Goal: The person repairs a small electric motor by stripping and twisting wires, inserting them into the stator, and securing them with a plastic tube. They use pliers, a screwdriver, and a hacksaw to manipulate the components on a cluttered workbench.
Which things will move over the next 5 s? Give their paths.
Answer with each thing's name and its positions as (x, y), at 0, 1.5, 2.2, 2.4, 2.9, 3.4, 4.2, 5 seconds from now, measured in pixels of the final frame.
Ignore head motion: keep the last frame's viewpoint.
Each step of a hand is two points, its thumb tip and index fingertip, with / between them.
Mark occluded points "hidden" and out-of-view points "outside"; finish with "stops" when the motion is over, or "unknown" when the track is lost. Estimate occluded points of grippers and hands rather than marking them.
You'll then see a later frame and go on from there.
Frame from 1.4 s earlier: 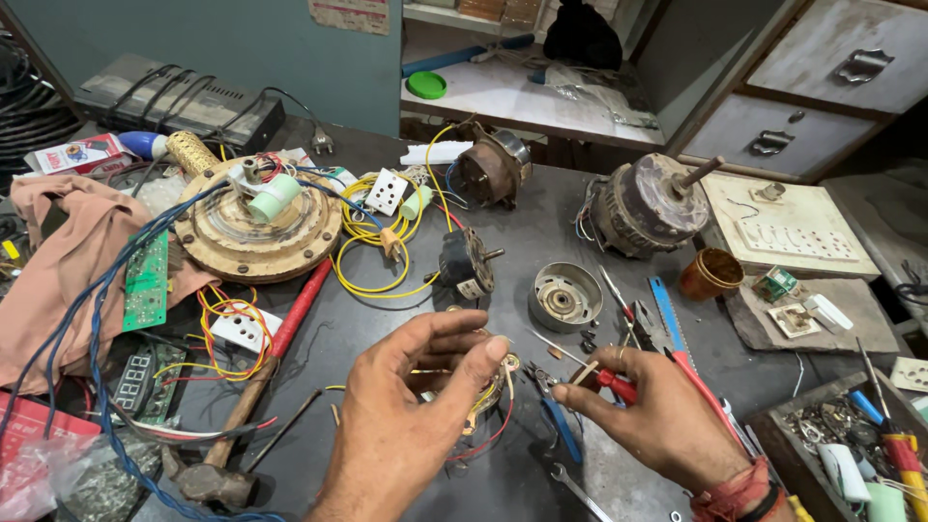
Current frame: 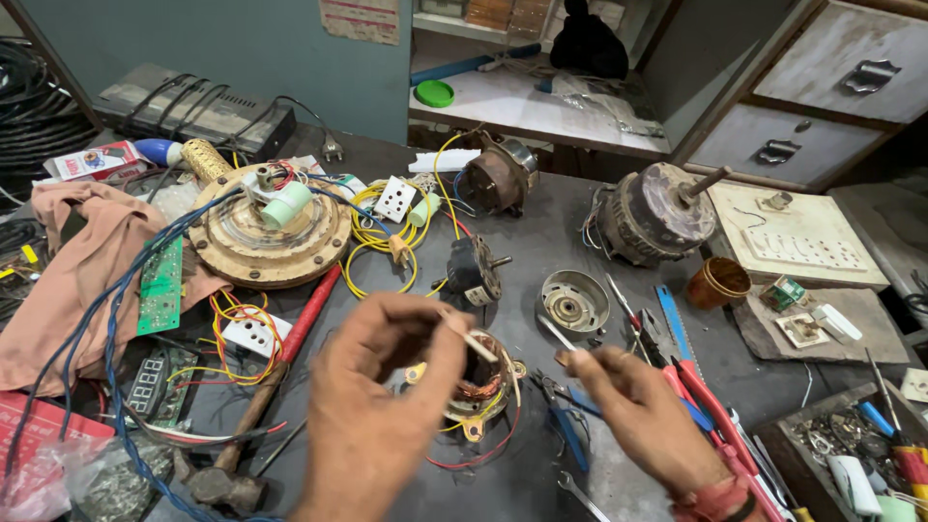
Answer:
red-handled screwdriver: (574, 349) (624, 422) stops
thin white sleeve tube: (477, 345) (429, 324) (475, 382) (477, 383) (478, 386) (475, 362) (472, 355) (458, 338)
left hand: (460, 331)/(451, 317) (412, 295)/(408, 288) (460, 351)/(448, 339) (462, 351)/(450, 338) (467, 354)/(451, 341) (488, 372)/(465, 341) (489, 370)/(462, 325) (469, 347)/(442, 311)
right hand: (580, 362)/(575, 372) (420, 406)/(418, 387) (501, 423)/(497, 404) (500, 424)/(494, 402) (500, 425)/(495, 403) (500, 413)/(505, 390) (507, 423)/(505, 404) (574, 374)/(553, 364)

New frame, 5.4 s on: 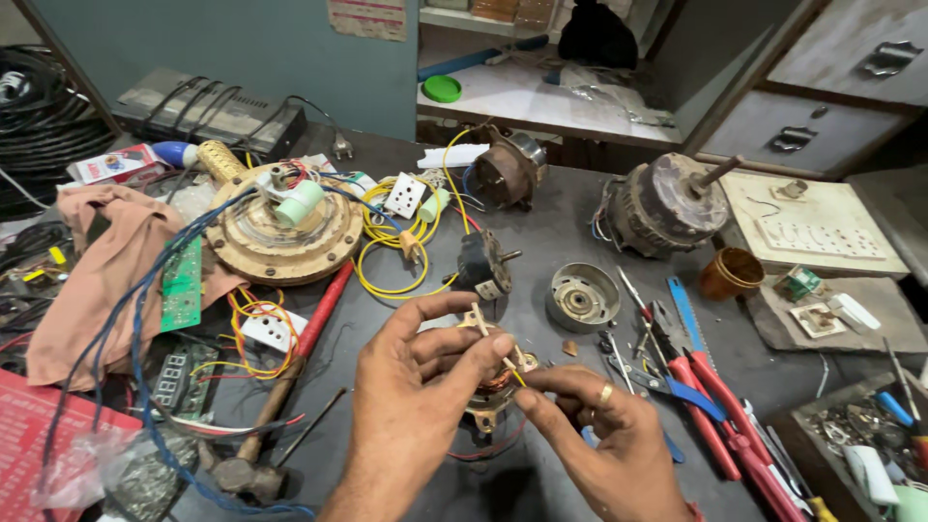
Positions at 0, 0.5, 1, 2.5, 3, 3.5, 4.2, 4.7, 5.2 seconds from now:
thin white sleeve tube: (486, 331) (490, 331) (500, 336) hidden hidden hidden hidden hidden (520, 361)
left hand: (496, 344)/(472, 305) (509, 356)/(486, 314) (520, 361)/(497, 323) (546, 356)/(547, 333) (543, 357)/(543, 330) (544, 356)/(547, 329) (540, 353)/(539, 329) (538, 346)/(533, 326) (508, 324)/(503, 306)
right hand: (528, 405)/(524, 383) (533, 404)/(527, 382) (529, 404)/(540, 348) (550, 384)/(549, 354) (542, 380)/(542, 352) (540, 387)/(543, 352) (531, 391)/(539, 346) (524, 389)/(532, 347) (537, 373)/(533, 354)

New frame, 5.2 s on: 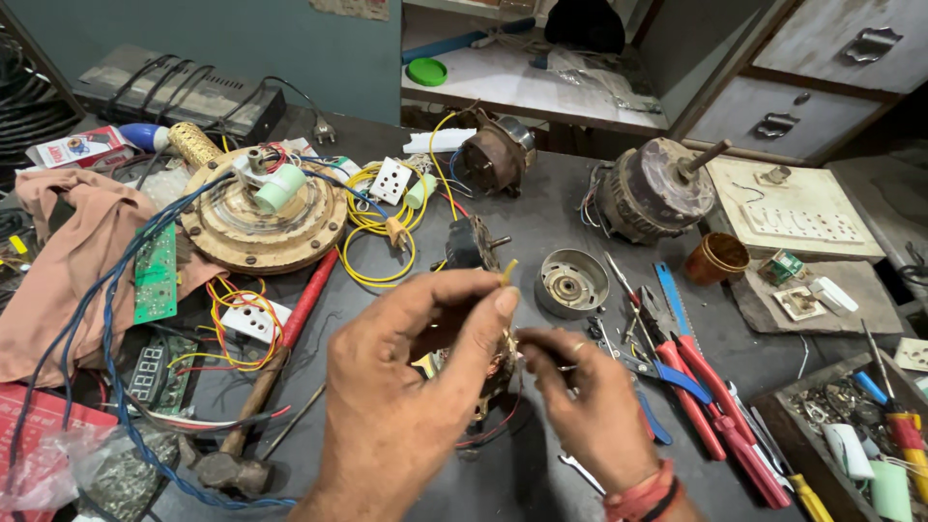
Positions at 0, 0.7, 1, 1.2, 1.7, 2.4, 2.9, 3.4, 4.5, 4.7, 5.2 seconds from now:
thin white sleeve tube: (512, 345) (523, 363) (519, 347) (520, 351) (506, 360) (503, 368) (501, 370) (503, 375) (478, 382) (470, 381) (468, 364)
copper-wound motor stator with lead wires: (481, 370) (477, 354) stops
left hand: (503, 307)/(496, 289) (401, 290)/(378, 253) (342, 331)/(326, 286) (436, 335)/(420, 302) (464, 405)/(468, 385) (470, 407)/(469, 377) (464, 408)/(463, 378) (471, 412)/(470, 391) (450, 395)/(447, 367) (433, 389)/(440, 362) (434, 350)/(432, 332)
right hand: (530, 357)/(525, 338) (545, 352)/(539, 332) (527, 370)/(530, 350) (525, 375)/(530, 357) (517, 373)/(512, 368) (512, 378)/(510, 375) (508, 381)/(514, 357) (523, 379)/(520, 362) (501, 399)/(497, 362) (494, 398)/(491, 363) (490, 386)/(490, 361)

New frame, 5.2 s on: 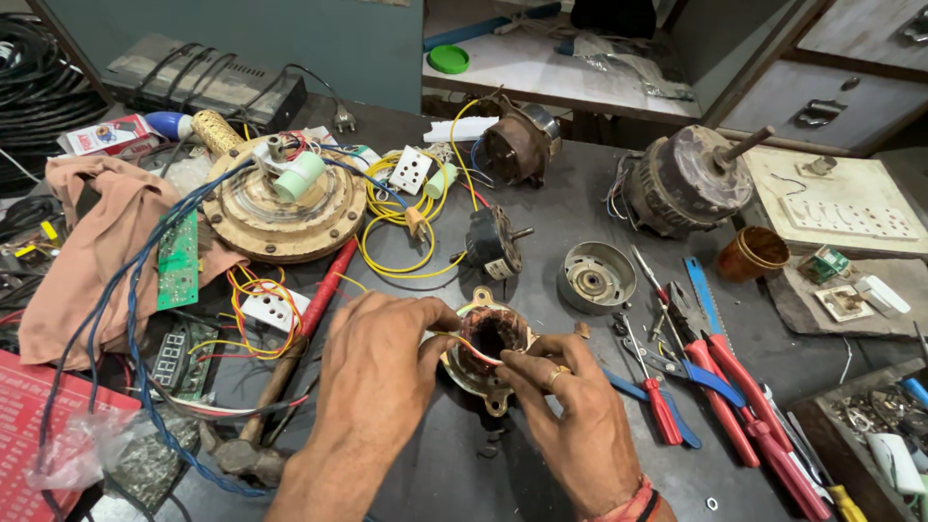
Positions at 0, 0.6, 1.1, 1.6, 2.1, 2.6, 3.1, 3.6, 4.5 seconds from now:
thin white sleeve tube: (486, 358) (478, 360) (472, 357) (474, 353) (497, 374) (501, 374) (502, 375) hidden hidden
copper-wound motor stator with lead wires: (489, 347) (486, 346) (486, 345) (491, 345) (505, 358) (508, 354) (509, 352) (508, 350) (517, 349)
left hand: (450, 343)/(449, 324) (448, 344)/(457, 323) (451, 339)/(448, 323) (452, 336)/(456, 324) (477, 360)/(471, 355) (471, 393)/(459, 366) (494, 388)/(482, 376) (504, 380)/(497, 371) (505, 374)/(496, 365)
right hand: (508, 381)/(508, 355) (504, 388)/(497, 361) (502, 393)/(485, 363) (504, 396)/(488, 365) (532, 399)/(518, 378) (537, 399)/(523, 371) (529, 400)/(522, 374) (520, 401)/(520, 370) (517, 407)/(521, 359)

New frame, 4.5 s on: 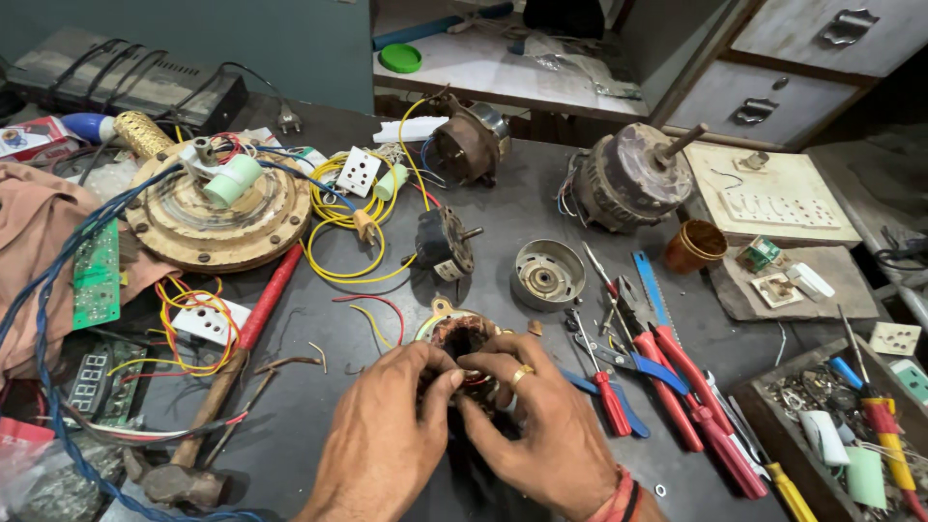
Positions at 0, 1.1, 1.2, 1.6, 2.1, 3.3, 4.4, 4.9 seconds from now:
blue hacksaw blade: (652, 290) (653, 279) (652, 282) (648, 283) (725, 269) (602, 336) (586, 343) (575, 339)
left hand: (452, 374)/(444, 365) (408, 360)/(393, 355) (418, 378)/(402, 373) (426, 402)/(410, 395) (416, 381)/(410, 390) (455, 406)/(448, 376) (455, 392)/(446, 384) (447, 389)/(440, 388)
right hand: (464, 407)/(467, 359) (664, 312)/(680, 310) (663, 315)/(676, 313) (659, 314)/(669, 310) (719, 268)/(713, 264) (597, 344)/(589, 339) (524, 372)/(543, 351) (509, 372)/(513, 349)

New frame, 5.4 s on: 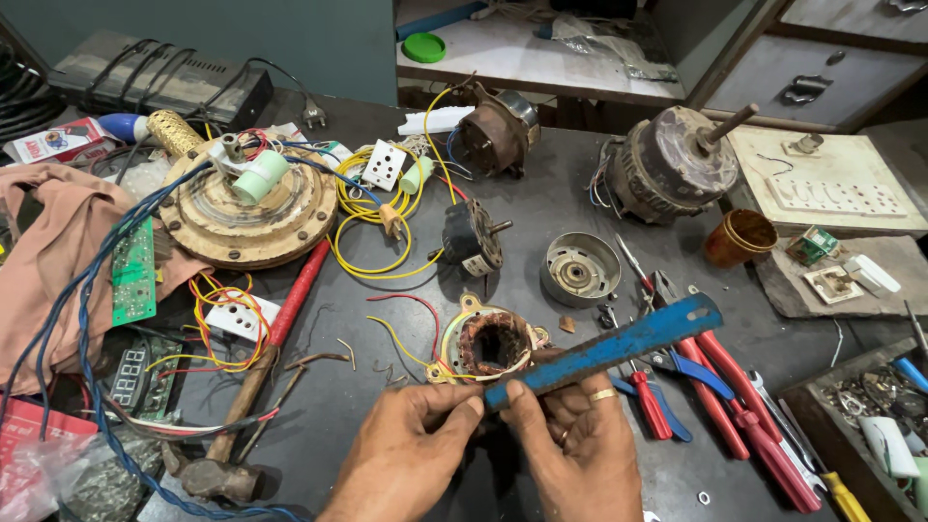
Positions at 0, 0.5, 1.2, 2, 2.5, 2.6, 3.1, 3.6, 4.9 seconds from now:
blue hacksaw blade: (603, 352) (607, 356) (633, 348) (595, 347) (597, 350) (598, 350) (663, 331) (615, 338) (574, 319)
left hand: (478, 403)/(475, 403) (471, 421)/(483, 405) (453, 407)/(466, 395) (470, 415)/(476, 406) (467, 415)/(471, 409) (465, 416)/(473, 412) (422, 402)/(428, 389) (469, 417)/(462, 411) (474, 414)/(479, 405)
right hand: (517, 395)/(546, 355) (519, 394)/(540, 357) (541, 382)/(564, 347) (511, 388)/(530, 351) (513, 390)/(532, 354) (512, 390)/(533, 352) (616, 354)/(613, 336) (574, 356)/(567, 347) (508, 388)/(513, 350)

